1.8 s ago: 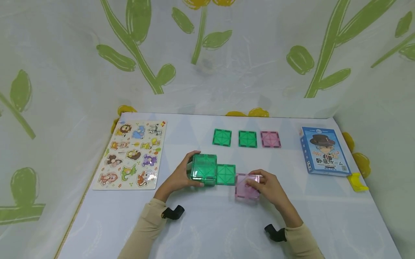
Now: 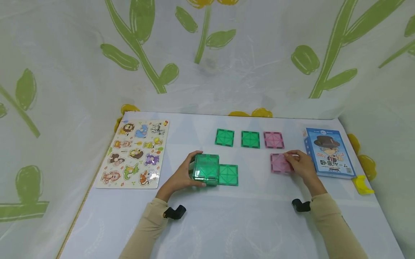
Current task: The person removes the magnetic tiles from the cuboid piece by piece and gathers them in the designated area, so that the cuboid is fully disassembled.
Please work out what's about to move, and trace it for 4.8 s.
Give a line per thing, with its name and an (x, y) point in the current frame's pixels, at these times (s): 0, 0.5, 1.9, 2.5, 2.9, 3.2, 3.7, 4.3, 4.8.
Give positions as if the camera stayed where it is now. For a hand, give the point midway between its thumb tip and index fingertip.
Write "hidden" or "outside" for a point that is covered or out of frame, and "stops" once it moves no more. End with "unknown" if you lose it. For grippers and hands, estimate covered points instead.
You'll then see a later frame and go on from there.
right hand: (286, 154) (284, 152) (284, 153) (284, 154) (283, 154) (282, 154) (275, 156) (243, 167) (233, 172)

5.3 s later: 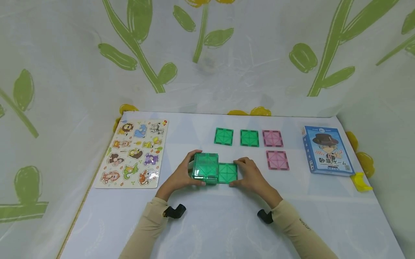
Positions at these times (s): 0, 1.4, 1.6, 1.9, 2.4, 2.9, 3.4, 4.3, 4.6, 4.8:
green square magnetic tile: (228, 173) (228, 173) (228, 172) (227, 173) (227, 172) (228, 173) (227, 172) (237, 169) (246, 165) (250, 161)
right hand: (231, 173) (230, 174) (230, 174) (230, 174) (230, 174) (230, 174) (230, 172) (242, 164) (252, 159) (257, 155)

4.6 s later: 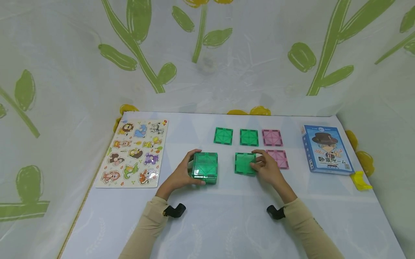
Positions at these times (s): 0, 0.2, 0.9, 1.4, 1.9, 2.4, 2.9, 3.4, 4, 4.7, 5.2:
right hand: (251, 158) (256, 154) (258, 154) (258, 155) (259, 155) (260, 155) (254, 158) (218, 163) (197, 167) unknown

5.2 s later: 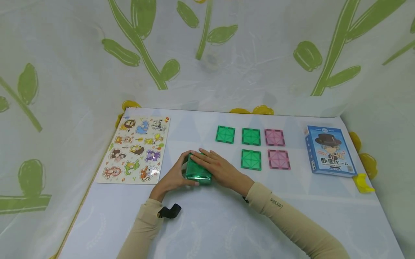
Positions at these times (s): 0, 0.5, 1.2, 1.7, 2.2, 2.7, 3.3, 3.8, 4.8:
green square magnetic tile: (199, 165) (200, 163) (207, 155) (223, 144) (223, 154) stops
green square magnetic tile: hidden hidden (197, 183) (197, 183) (197, 183) (197, 183) (196, 188) stops
green magnetic tile cuboid: (198, 170) (199, 170) (198, 169) (197, 170) (196, 171) (196, 171) (196, 175) (198, 178) (197, 179)
right hand: (196, 164) (199, 164) (199, 153) (218, 143) (220, 150) (219, 151) (220, 151) (220, 151) (196, 167)

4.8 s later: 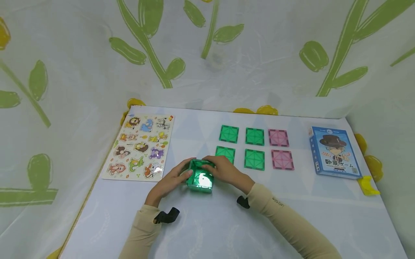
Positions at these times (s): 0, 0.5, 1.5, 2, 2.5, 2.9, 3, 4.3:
green square magnetic tile: (203, 165) (203, 164) (203, 163) (204, 162) (205, 160) (211, 155) (216, 155) (286, 184)
right hand: (199, 165) (200, 165) (201, 164) (202, 162) (205, 159) (213, 153) (217, 152) (287, 173)

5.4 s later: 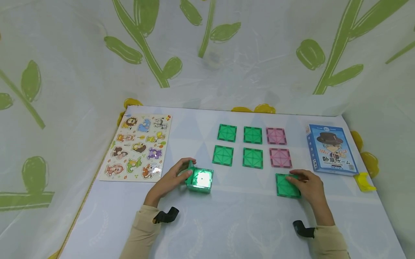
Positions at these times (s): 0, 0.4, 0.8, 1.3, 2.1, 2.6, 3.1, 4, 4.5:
green square magnetic tile: (199, 189) (199, 189) (199, 189) (201, 189) (200, 189) (200, 188) (199, 188) (199, 190) (195, 197)
right hand: (289, 176) (288, 176) (291, 170) (259, 172) (205, 190) (196, 192) (194, 191) (192, 193) (190, 200)

